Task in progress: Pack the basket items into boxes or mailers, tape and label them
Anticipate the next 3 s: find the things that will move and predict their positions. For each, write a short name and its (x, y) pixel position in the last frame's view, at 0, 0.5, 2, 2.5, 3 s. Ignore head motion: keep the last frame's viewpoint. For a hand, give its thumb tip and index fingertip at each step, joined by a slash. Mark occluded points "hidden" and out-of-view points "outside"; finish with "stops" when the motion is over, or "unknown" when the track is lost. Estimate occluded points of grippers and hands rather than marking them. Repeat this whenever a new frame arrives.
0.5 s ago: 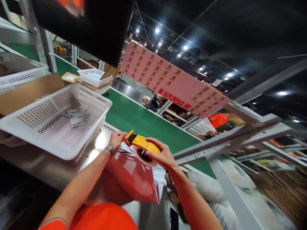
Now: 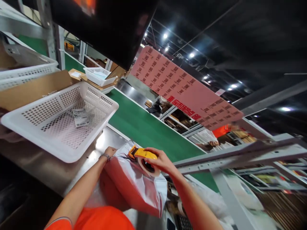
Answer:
white plastic mailer bag: (137, 182) (133, 179) (143, 161) (143, 151) (137, 155)
yellow tape dispenser with tape roll: (146, 160) (153, 165) (173, 190) (170, 201) (166, 214)
left hand: (117, 148)/(116, 149) outside (143, 138)/(138, 128) (146, 188)/(154, 185) (158, 165)/(156, 158)
right hand: (145, 159)/(143, 150) (143, 158)/(141, 150) (171, 189)/(168, 186) unknown

